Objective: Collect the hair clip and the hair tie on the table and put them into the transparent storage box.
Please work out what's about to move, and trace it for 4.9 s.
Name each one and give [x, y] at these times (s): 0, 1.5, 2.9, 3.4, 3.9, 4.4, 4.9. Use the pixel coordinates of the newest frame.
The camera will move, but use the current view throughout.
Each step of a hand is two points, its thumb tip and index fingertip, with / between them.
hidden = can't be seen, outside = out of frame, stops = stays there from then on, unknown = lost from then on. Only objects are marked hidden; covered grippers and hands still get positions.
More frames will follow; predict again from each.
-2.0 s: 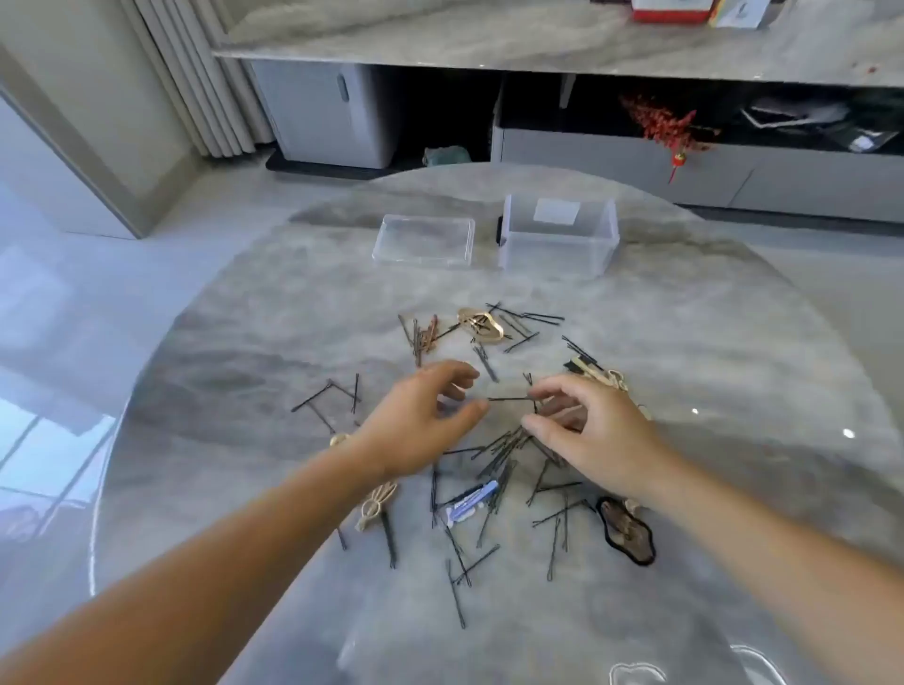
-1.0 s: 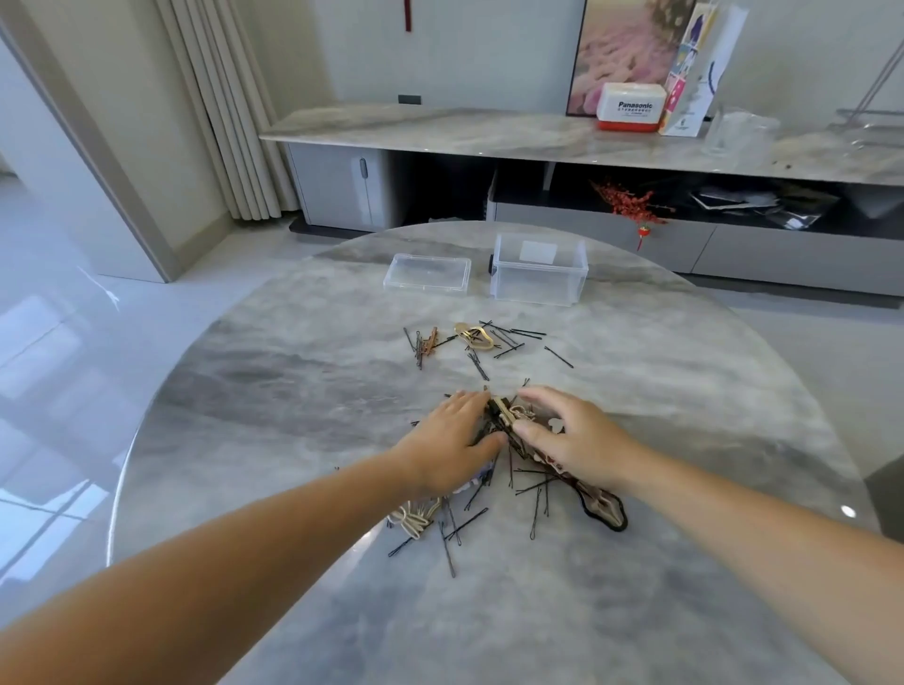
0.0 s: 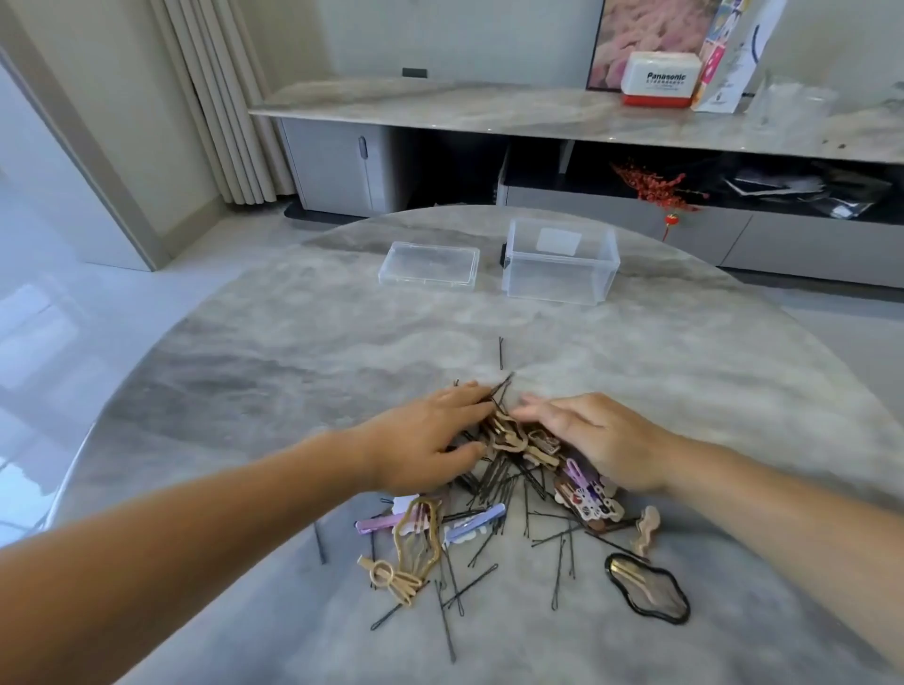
bunch of gold hair clips: [500, 428] [492, 465] [530, 204] [532, 226] [541, 282] stops
bunch of brown, black and patterned hair clips: [585, 490] [567, 478] [600, 221] [578, 233] [566, 279] stops
bunch of pink, blue and gold hair clips: [418, 535] [418, 535] hidden hidden hidden [469, 519] [478, 502]
left hand: [483, 438]/[493, 387] [498, 513]/[518, 448] [552, 202]/[537, 209] [555, 231]/[539, 230] [551, 242]/[537, 228] [474, 481]/[463, 423] [457, 513]/[473, 471]
right hand: [537, 411]/[507, 407] [547, 532]/[528, 457] [584, 216]/[583, 209] [560, 243]/[563, 214] [578, 239]/[582, 219] [537, 459]/[531, 412] [485, 531]/[475, 477]

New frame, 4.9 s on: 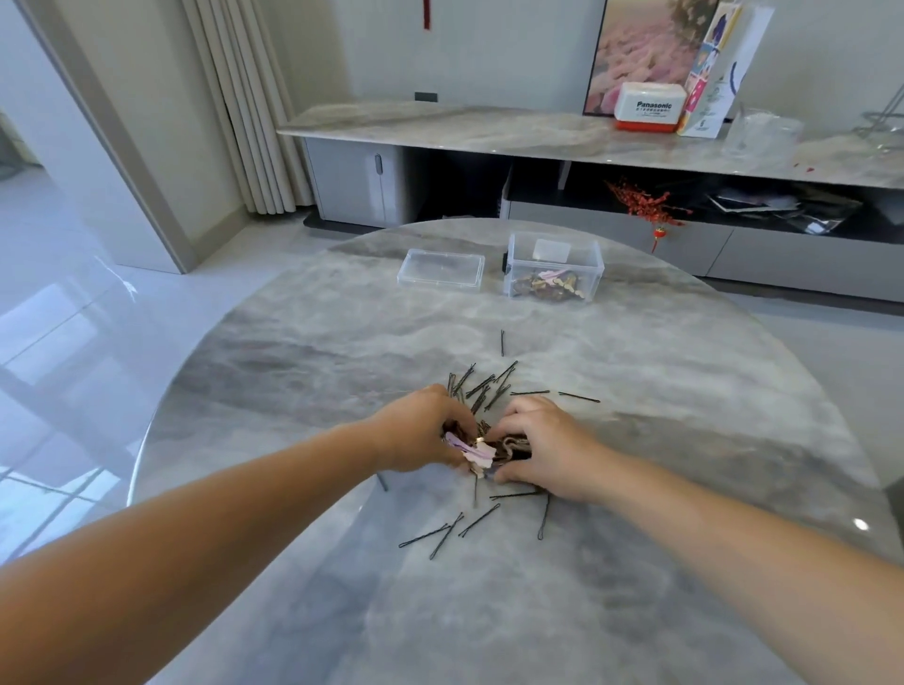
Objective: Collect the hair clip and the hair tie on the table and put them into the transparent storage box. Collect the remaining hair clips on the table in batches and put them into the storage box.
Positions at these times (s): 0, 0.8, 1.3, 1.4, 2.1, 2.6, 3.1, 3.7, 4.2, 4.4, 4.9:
bunch of pink, blue and gold hair clips: [483, 451] [501, 426] [529, 350] [546, 304] [554, 252] [549, 281] stops
bunch of black bobby pins: hidden hidden hidden hidden hidden hidden hidden [528, 444] [552, 468] [552, 468] [527, 453]
left hand: [466, 464]/[478, 433] [490, 427]/[479, 432] [522, 351]/[516, 360] [536, 308]/[531, 317] [553, 246]/[541, 245] [510, 258]/[508, 262] [422, 386]/[410, 381] [472, 425]/[485, 408] [467, 450]/[494, 404] [479, 513]/[458, 402] [501, 468]/[496, 449]
right hand: [488, 477]/[480, 437] [512, 437]/[505, 418] [543, 359]/[534, 342] [556, 315]/[550, 297] [565, 243]/[562, 230] [589, 252]/[581, 254] [497, 393]/[478, 366] [547, 429]/[554, 390] [563, 451]/[542, 413] [556, 533]/[561, 434] [531, 470]/[519, 447]

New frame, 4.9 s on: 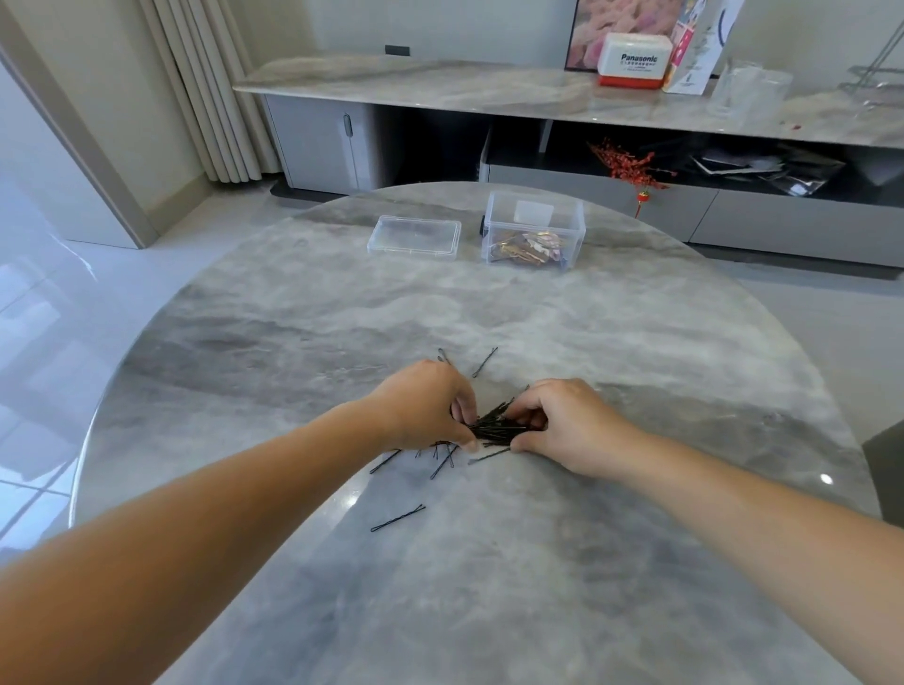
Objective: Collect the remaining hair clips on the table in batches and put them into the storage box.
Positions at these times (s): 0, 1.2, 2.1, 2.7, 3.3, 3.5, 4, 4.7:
bunch of black bobby pins: [469, 425] [480, 308] [515, 215] hidden hidden hidden hidden hidden
bunch of black bobby pins: [506, 428] [550, 326] [540, 221] hidden hidden hidden hidden hidden
bunch of black bobby pins: hidden [415, 452] [415, 452] [415, 452] [427, 443] [428, 447] [427, 452] [437, 446]
bunch of black bobby pins: hidden [535, 440] [535, 440] [535, 440] [528, 438] [520, 443] [514, 445] [509, 445]
left hand: [478, 444]/[473, 424] [481, 317]/[475, 321] [533, 199]/[516, 203] [469, 312]/[481, 318] [429, 511]/[449, 430] [428, 480]/[433, 439] [431, 485]/[427, 441] [426, 453]/[440, 449]
right hand: [509, 445]/[497, 421] [542, 330]/[539, 317] [542, 202]/[547, 192] [514, 333]/[486, 329] [516, 479]/[506, 412] [509, 478]/[498, 427] [509, 477]/[499, 433] [515, 449]/[510, 446]

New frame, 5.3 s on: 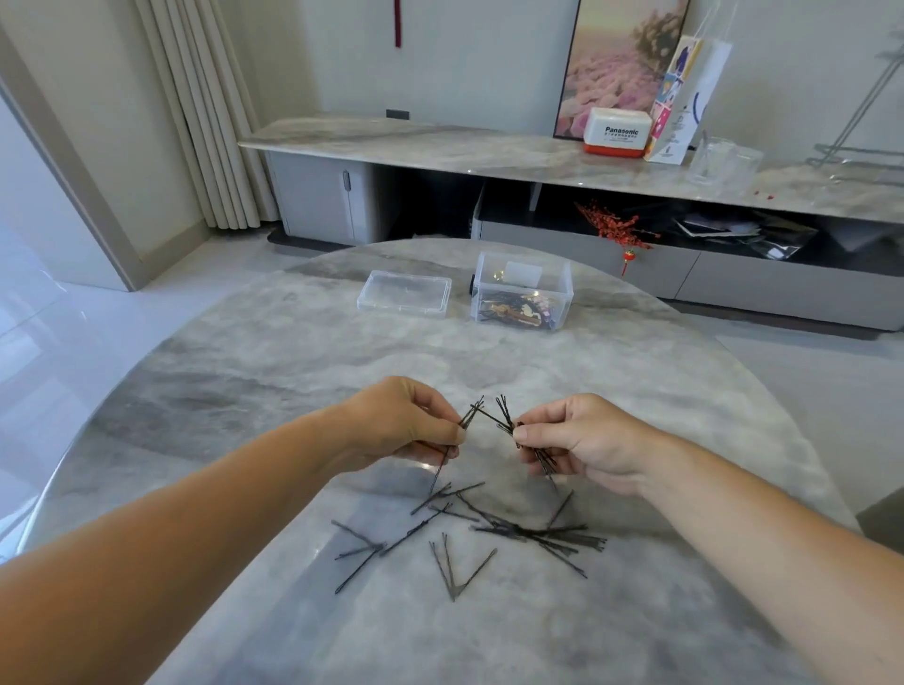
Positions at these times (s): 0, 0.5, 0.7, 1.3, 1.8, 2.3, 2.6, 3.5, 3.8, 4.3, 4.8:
bunch of black bobby pins: [459, 431] [504, 251] [512, 251] hidden hidden hidden hidden hidden hidden hidden hidden
bunch of black bobby pins: [520, 432] [552, 255] [541, 257] hidden hidden hidden hidden hidden hidden hidden hidden
bunch of black bobby pins: [395, 537] [395, 537] [395, 537] [395, 537] [395, 537] [399, 561] [441, 556] [476, 548] [477, 550] [483, 560] [478, 544]
bunch of black bobby pins: [544, 537] [544, 537] [544, 537] [544, 537] [544, 537] [512, 556] [520, 575] [519, 564] [521, 566] [524, 569] [534, 547]
left hand: [460, 441]/[459, 433] [508, 254]/[503, 252] [515, 255]/[509, 252] [476, 315]/[463, 318] [397, 505]/[393, 518] [393, 581]/[397, 552] [431, 565]/[445, 554] [473, 545]/[482, 528] [493, 583]/[497, 540] [470, 551]/[476, 551] [459, 548]/[477, 545]
right hand: [514, 443]/[512, 434] [547, 253]/[548, 251] [535, 254]/[534, 255] [558, 322]/[553, 332] [557, 510]/[554, 540] [508, 621]/[513, 511] [519, 584]/[516, 515] [524, 591]/[516, 541] [514, 611]/[500, 530] [537, 572]/[530, 570] [544, 561]/[543, 557]

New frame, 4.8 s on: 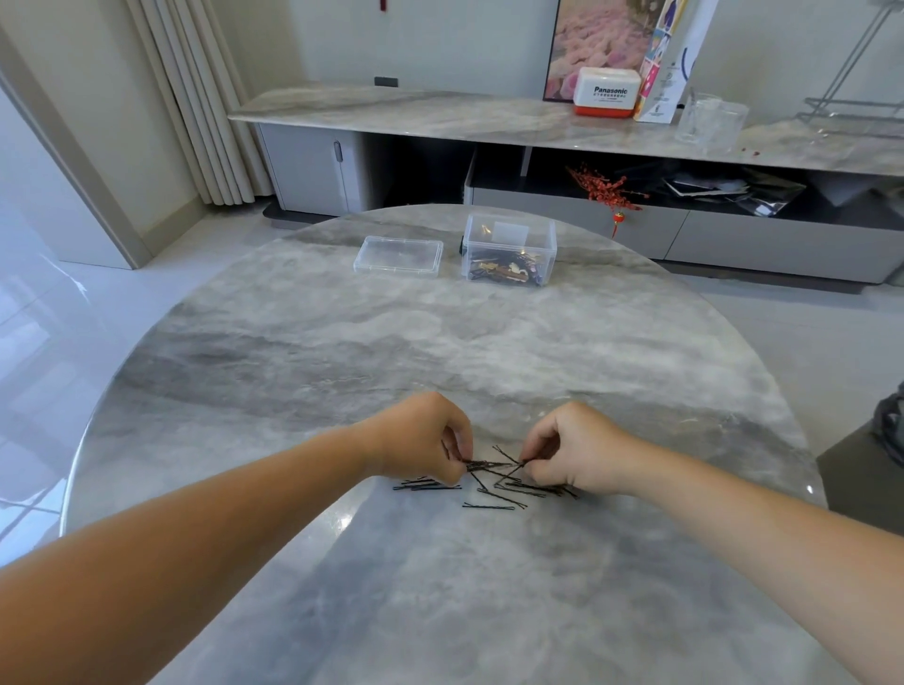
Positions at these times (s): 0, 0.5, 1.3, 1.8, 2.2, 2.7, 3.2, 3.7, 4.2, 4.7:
bunch of black bobby pins: [469, 463] [465, 374] [483, 232] hidden hidden hidden hidden hidden hidden hidden
bunch of black bobby pins: [518, 465] [532, 368] [524, 230] hidden hidden hidden hidden hidden hidden hidden
small bunch of black bobby pins: [427, 484] [427, 484] [427, 484] [427, 484] [427, 484] [449, 482] [453, 480] [430, 485] stops
small bunch of black bobby pins: [540, 489] [540, 489] [540, 489] [540, 489] [540, 489] [510, 488] [497, 485] [494, 486] [496, 479] [498, 478]
left hand: [453, 466]/[468, 463] [459, 384]/[456, 378] [498, 222]/[491, 220] [484, 223]/[478, 230] [426, 429]/[442, 437] [463, 507]/[464, 445] [451, 488]/[452, 475] [438, 483]/[441, 478] stops
right hand: [527, 474]/[525, 470] [523, 375]/[525, 367] [520, 221]/[521, 220] [524, 266]/[521, 274] [510, 431]/[474, 440] [518, 503]/[511, 467] [499, 505]/[495, 475] [512, 482]/[499, 481] [519, 482]/[509, 483] [508, 502]/[503, 474]

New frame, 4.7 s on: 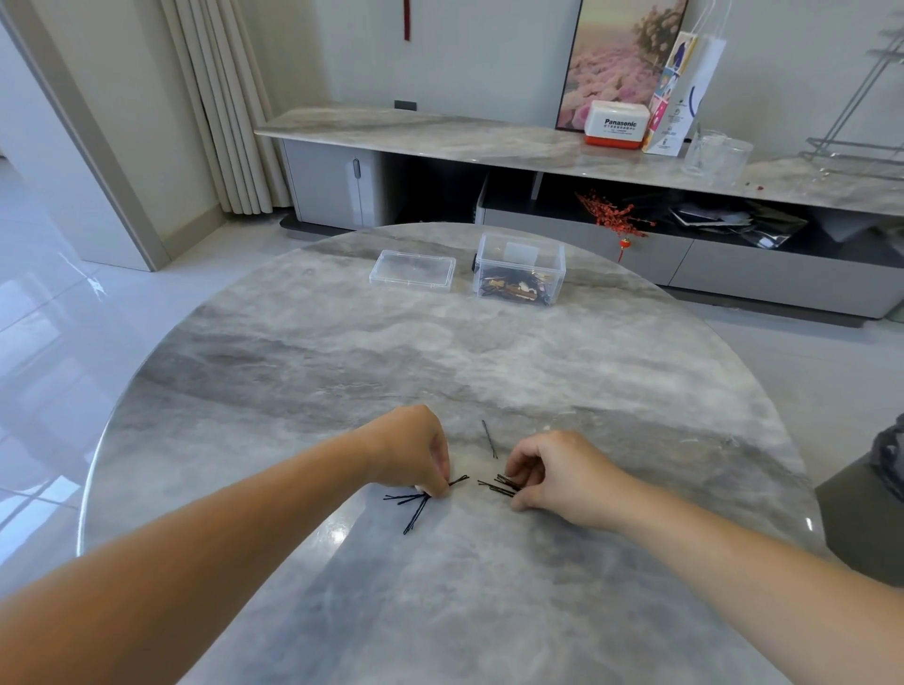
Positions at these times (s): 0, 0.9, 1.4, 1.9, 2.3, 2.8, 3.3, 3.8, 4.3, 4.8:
small bunch of black bobby pins: [439, 487] [479, 386] [511, 233] hidden hidden hidden hidden hidden hidden hidden
small bunch of black bobby pins: [503, 486] [534, 376] [535, 243] hidden hidden hidden hidden hidden hidden hidden
few black bobby pins: hidden [417, 513] [417, 513] [417, 513] [417, 513] [420, 498] [435, 496] [431, 500] [421, 478] [425, 498]
pair of black bobby pins: hidden [550, 512] [550, 512] [550, 512] [550, 512] [541, 503] [523, 504] [529, 501] [542, 483] [541, 486]
left hand: [439, 487]/[441, 484] [485, 383]/[477, 381] [514, 226]/[505, 226] [488, 240]/[497, 237] [464, 412]/[501, 413] [416, 517]/[428, 491] [417, 491]/[420, 499] [413, 504]/[420, 502] [404, 487]/[412, 482] [411, 501]/[413, 497]
right hand: [512, 509]/[508, 482] [529, 388]/[534, 373] [531, 239]/[530, 232] [542, 241]/[535, 239] [558, 398]/[560, 412] [551, 490]/[526, 484] [535, 520]/[531, 499] [543, 508]/[532, 503] [542, 489]/[538, 479] [543, 491]/[537, 482]

